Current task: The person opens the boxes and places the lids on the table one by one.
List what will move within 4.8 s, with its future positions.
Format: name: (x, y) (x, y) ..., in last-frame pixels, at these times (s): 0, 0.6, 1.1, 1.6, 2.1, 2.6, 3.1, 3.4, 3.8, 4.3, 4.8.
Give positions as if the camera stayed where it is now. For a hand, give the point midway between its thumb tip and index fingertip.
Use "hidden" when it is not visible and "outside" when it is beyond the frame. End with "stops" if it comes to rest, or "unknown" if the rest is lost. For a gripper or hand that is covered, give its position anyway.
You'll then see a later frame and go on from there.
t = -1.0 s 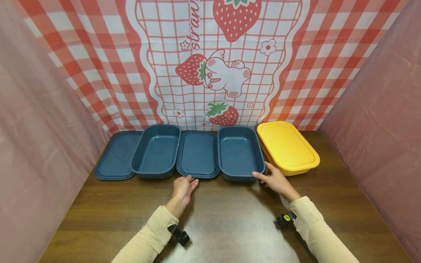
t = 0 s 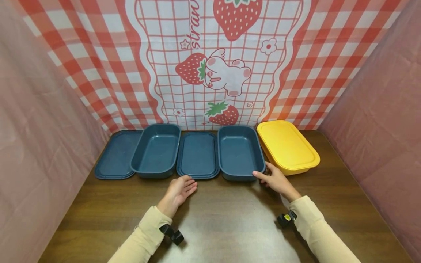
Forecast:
left hand: (195, 177) (197, 179) (199, 174) (203, 170) (207, 167) (212, 165) (214, 163) (217, 161) (222, 159) (233, 156) (247, 157)
right hand: (260, 167) (261, 166) (263, 165) (263, 165) (263, 165) (264, 164) (263, 162) (264, 160) (269, 157) (274, 153) (283, 150)

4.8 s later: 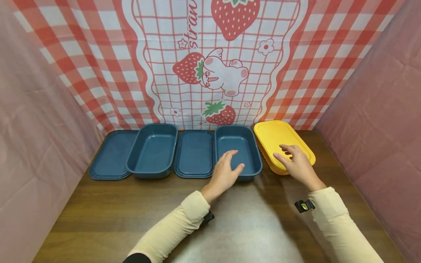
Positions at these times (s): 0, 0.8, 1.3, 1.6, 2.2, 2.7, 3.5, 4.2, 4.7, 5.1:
left hand: (245, 157) (266, 160) (277, 166) (281, 171) (279, 171) (278, 169) (281, 166) stops
right hand: (280, 150) (289, 146) (295, 147) (298, 149) (309, 151) (314, 152) (313, 152) stops

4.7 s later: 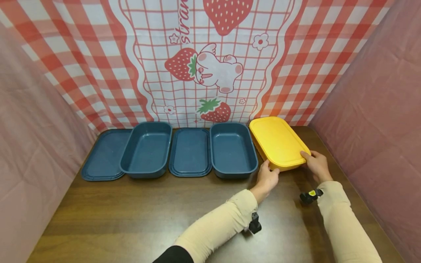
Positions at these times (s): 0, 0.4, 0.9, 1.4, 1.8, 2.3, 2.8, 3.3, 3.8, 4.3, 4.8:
left hand: (277, 163) (277, 163) (279, 164) (276, 167) (273, 170) (271, 171) stops
right hand: (306, 151) (307, 151) (309, 151) (308, 155) (305, 159) (304, 161) (304, 161) (305, 160) (305, 157) (303, 154) (293, 153)

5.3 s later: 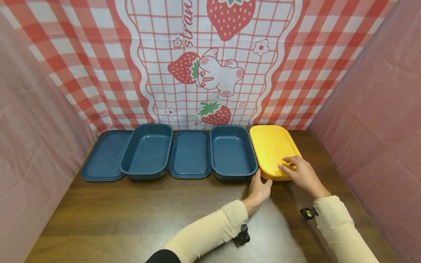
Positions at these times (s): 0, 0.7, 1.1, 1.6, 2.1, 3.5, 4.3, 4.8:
right hand: (284, 162) (278, 172) (278, 173) (276, 174) (277, 174) (281, 172) (284, 168) (288, 166)

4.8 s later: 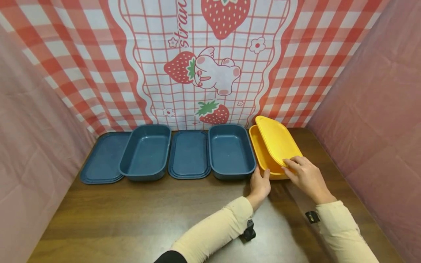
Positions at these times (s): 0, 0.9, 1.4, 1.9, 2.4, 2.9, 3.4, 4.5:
yellow plastic lid: (279, 141) (283, 135) (289, 131) (297, 135) (302, 134) (308, 134) (312, 139) (318, 141)
right hand: (287, 164) (295, 157) (306, 154) (314, 152) (323, 149) (334, 146) (339, 148) (347, 152)

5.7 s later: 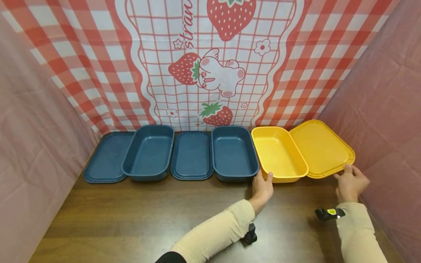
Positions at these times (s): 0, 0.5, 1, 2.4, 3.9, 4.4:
yellow plastic lid: (321, 149) (319, 151) (318, 153) (314, 155) (310, 154) hidden
right hand: (348, 163) (345, 168) (344, 170) (334, 176) (331, 175) unknown

